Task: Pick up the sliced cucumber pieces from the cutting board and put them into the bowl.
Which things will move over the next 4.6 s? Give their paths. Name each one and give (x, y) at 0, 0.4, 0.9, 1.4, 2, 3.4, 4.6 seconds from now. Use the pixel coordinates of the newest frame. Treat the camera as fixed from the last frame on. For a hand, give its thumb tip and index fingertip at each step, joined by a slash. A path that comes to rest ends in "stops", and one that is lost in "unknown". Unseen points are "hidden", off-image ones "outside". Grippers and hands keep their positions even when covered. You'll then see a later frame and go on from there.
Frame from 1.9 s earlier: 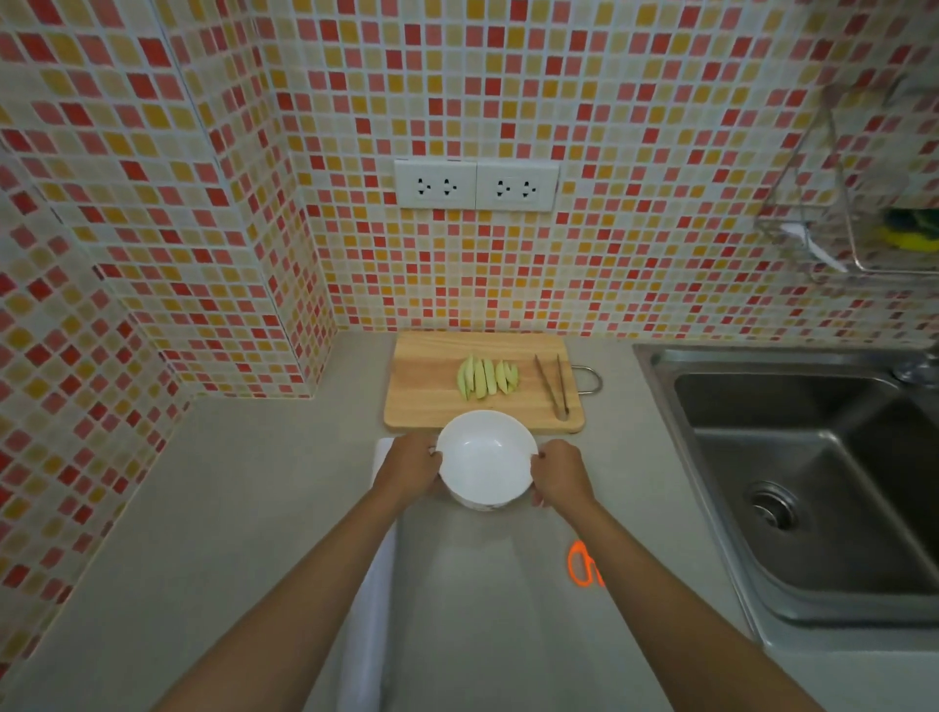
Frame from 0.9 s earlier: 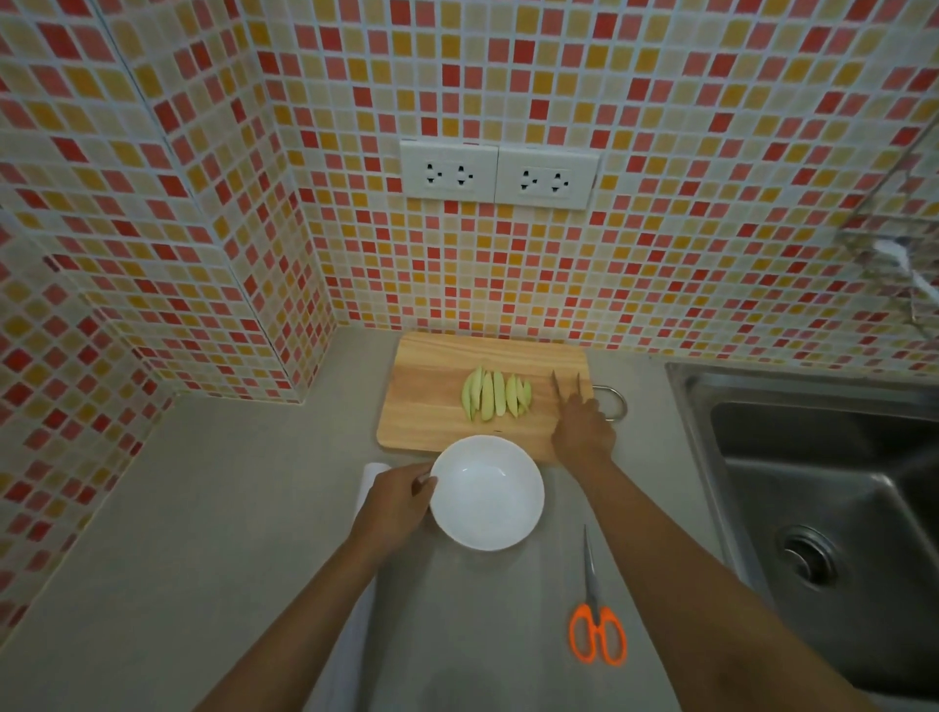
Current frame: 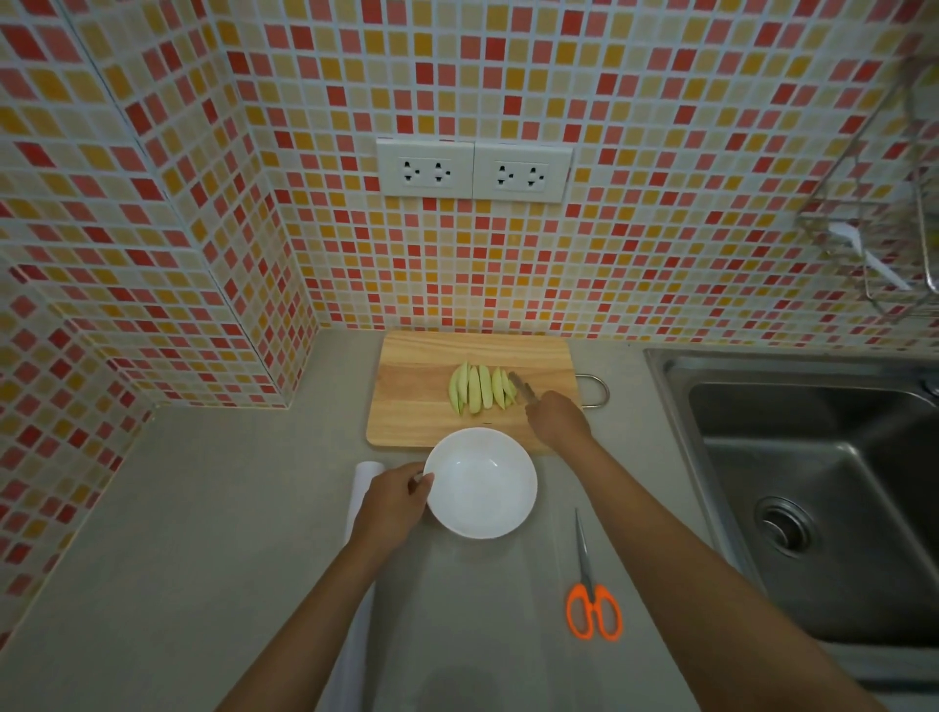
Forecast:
metal tongs: (525, 391) (521, 394) (521, 391) (528, 399) (512, 499) (508, 488) (502, 435)
cucumber slice: (509, 388) (509, 388) (509, 381) (519, 390) (487, 477) (465, 503) (465, 503)
cucumber slice: (497, 388) (497, 388) (497, 388) (497, 388) (497, 388) (484, 456) (475, 498)
left hand: (429, 471)/(436, 466) (428, 470)/(434, 463) (429, 472)/(432, 461) (429, 471)/(435, 462) (429, 466)/(436, 463) (427, 455)/(438, 459) (423, 453)/(433, 453)
right hand: (537, 406)/(534, 414) (534, 414)/(530, 414) (541, 413)/(534, 421) (544, 420)/(534, 423) (516, 515)/(519, 532) (524, 510)/(520, 530) (518, 457)/(519, 476)

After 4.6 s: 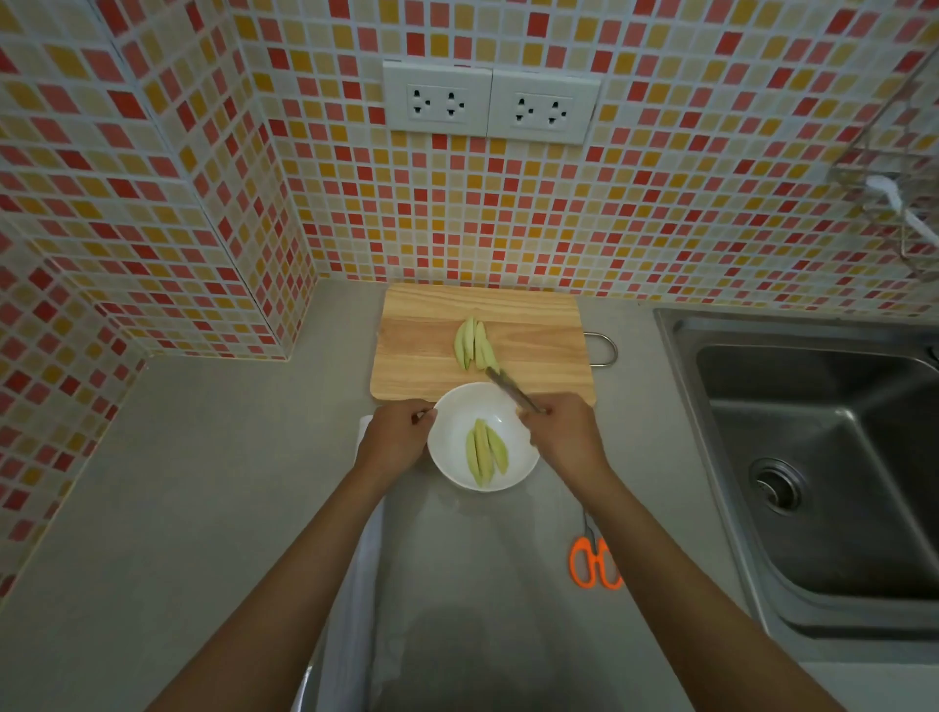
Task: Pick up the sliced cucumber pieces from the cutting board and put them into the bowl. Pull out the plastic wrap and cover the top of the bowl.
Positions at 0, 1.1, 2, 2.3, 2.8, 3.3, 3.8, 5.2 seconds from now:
metal tongs: (514, 391) (492, 346) (489, 352) (485, 345) (513, 408) (497, 362) (480, 344) (551, 340)
cucumber slice: (489, 354) (479, 440) (479, 440) (479, 440) (479, 440) hidden hidden hidden
cucumber slice: (480, 345) (482, 339) (502, 451) (502, 451) (502, 451) hidden hidden hidden
cucumber slice: (469, 341) (469, 341) (469, 341) (476, 330) (490, 374) (505, 437) stops
cucumber slice: (459, 346) (459, 346) (459, 346) (459, 346) (459, 346) (459, 346) (470, 335) (483, 478)
left hand: (430, 408)/(440, 409) (431, 408)/(440, 410) (430, 406)/(442, 418) (432, 406)/(441, 422) (430, 407)/(439, 427) (432, 406)/(440, 426) (431, 408)/(443, 421) (433, 407)/(443, 419)
right hand: (529, 414)/(530, 432) (504, 367)/(501, 370) (503, 374)/(502, 381) (493, 367)/(490, 374) (531, 431)/(535, 449) (505, 386)/(504, 400) (496, 371)/(492, 376) (544, 355)/(569, 359)

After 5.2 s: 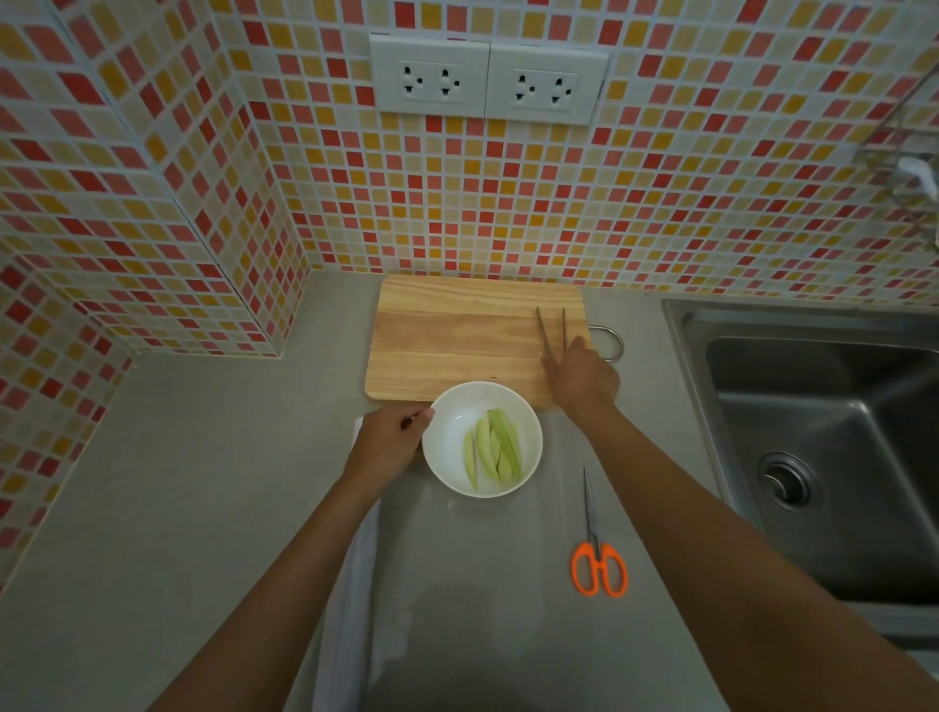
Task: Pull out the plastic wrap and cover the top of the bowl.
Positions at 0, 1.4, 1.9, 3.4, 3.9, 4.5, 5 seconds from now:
white bowl: (483, 439) (481, 548) (482, 557) stops
metal tongs: (553, 338) (561, 384) stops
roll of plastic wrap: (357, 555) (357, 555) (356, 559) (441, 534) (435, 533) (433, 516) (430, 508)
left hand: (429, 408)/(440, 420) (418, 516)/(436, 506) (379, 496)/(340, 480) (431, 482)/(452, 457) (418, 483)/(441, 465) (408, 463)/(437, 458) (401, 456)/(433, 486)
right hand: (546, 351)/(572, 355) (549, 537)/(540, 579) (552, 506)/(542, 524) (486, 389)/(479, 408) (472, 410)/(472, 436) (473, 434)/(472, 475) (452, 471)/(459, 513)

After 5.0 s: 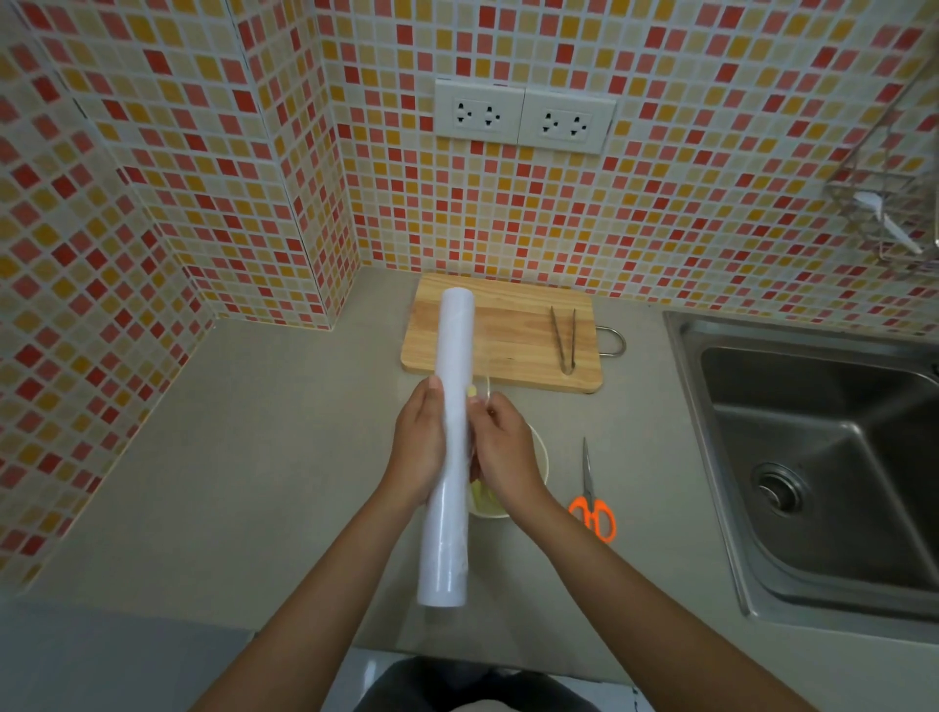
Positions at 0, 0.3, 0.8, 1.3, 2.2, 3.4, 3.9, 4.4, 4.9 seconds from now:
roll of plastic wrap: (450, 443) (444, 433) (437, 444) (428, 416) (436, 396) (457, 443) (444, 450) (431, 454) (430, 444)
left hand: (436, 378)/(458, 405) (471, 374)/(458, 379) (431, 374)/(447, 400) (415, 351)/(427, 366) (421, 328)/(436, 355) (478, 399)/(468, 397) (467, 411)/(457, 404) (453, 412)/(445, 410) (464, 416)/(446, 398)
right hand: (474, 398)/(477, 428) (491, 401)/(488, 430) (489, 400)/(481, 437) (462, 421)/(468, 467) (506, 442)/(503, 469) (543, 399)/(530, 417) (565, 420)/(554, 438) (584, 423)/(571, 437) (594, 423)/(579, 437)

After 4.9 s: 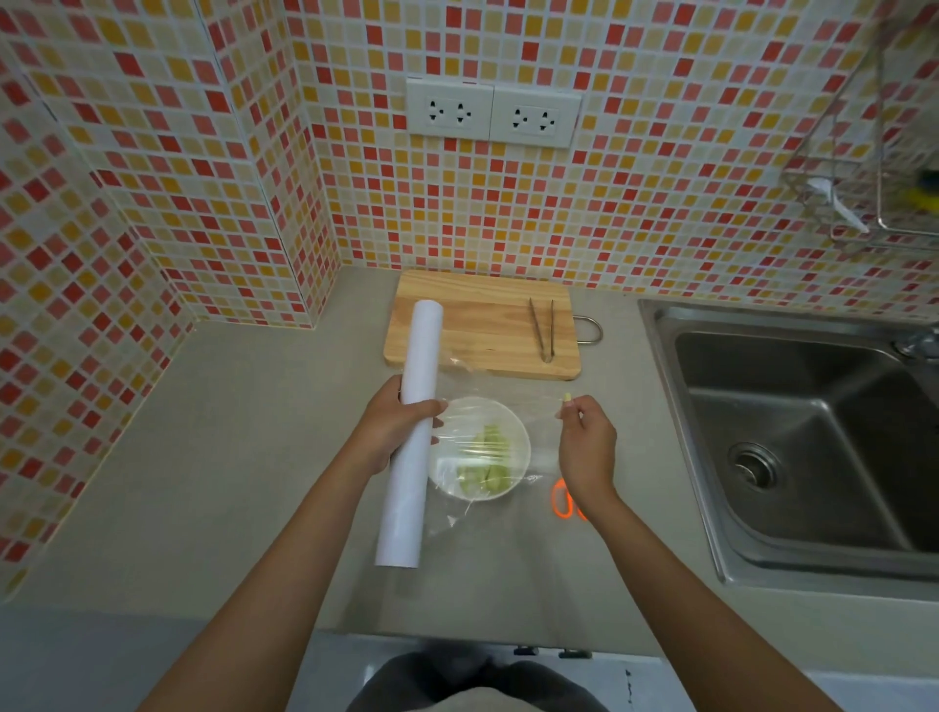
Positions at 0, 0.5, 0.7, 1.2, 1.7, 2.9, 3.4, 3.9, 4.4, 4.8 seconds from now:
left hand: (446, 403)/(428, 387) (429, 398)/(413, 387) (429, 400)/(405, 388) (421, 407)/(404, 393) (421, 403)/(406, 386) (435, 405)/(413, 388) stops
right hand: (572, 405)/(558, 419) (565, 409)/(550, 414) (556, 412)/(545, 420) (553, 420)/(543, 428) (548, 428)/(534, 430) (528, 430)/(519, 405) (525, 426)/(513, 445) (521, 432)/(513, 446) (541, 423)/(512, 443) (569, 415)/(550, 412)

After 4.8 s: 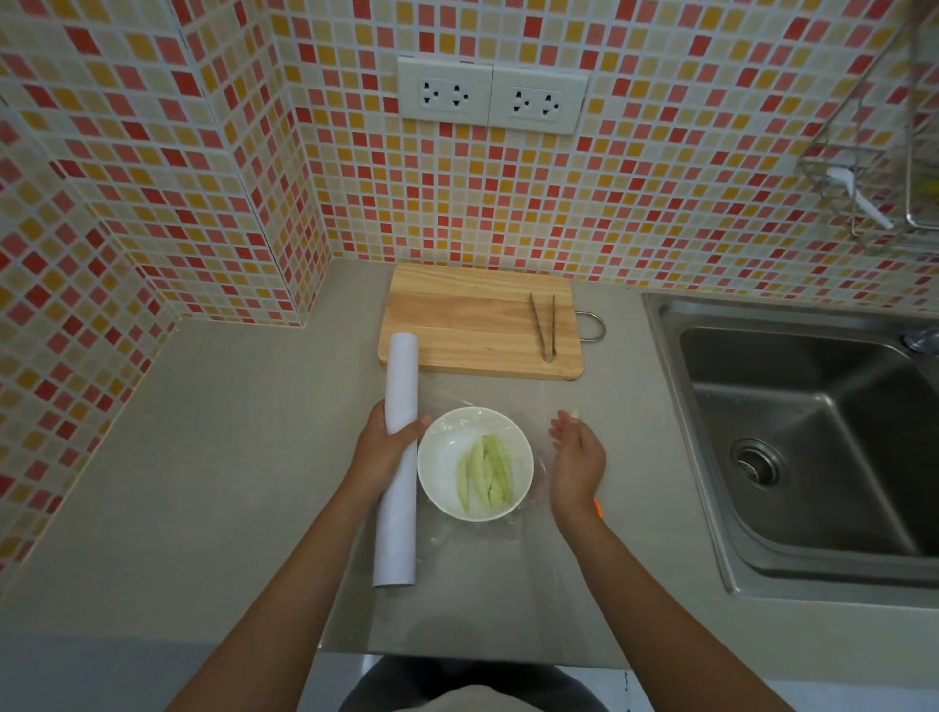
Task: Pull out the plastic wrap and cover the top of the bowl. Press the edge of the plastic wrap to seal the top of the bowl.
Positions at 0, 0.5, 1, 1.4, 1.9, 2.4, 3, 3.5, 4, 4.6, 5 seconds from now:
roll of plastic wrap: (399, 455) (402, 457) (402, 464) (402, 462) (393, 463) (344, 469) (334, 477) stops
left hand: (427, 414)/(408, 398) (429, 421)/(404, 406) (424, 425)/(415, 421) (426, 426)/(413, 417) (417, 427)/(399, 418) (365, 432)/(332, 417) (363, 438)/(319, 416) (369, 409)/(359, 387) (435, 426)/(436, 404) (432, 424)/(441, 408) (430, 422)/(454, 422)
right hand: (572, 421)/(553, 417) (528, 432)/(519, 416) (528, 433)/(516, 419) (530, 438)/(512, 423) (529, 437)/(512, 422) (529, 438)/(511, 422) (529, 440)/(512, 424) (547, 417)/(530, 409) (506, 409)/(481, 421) (512, 400)/(495, 399) (492, 414)/(478, 428)

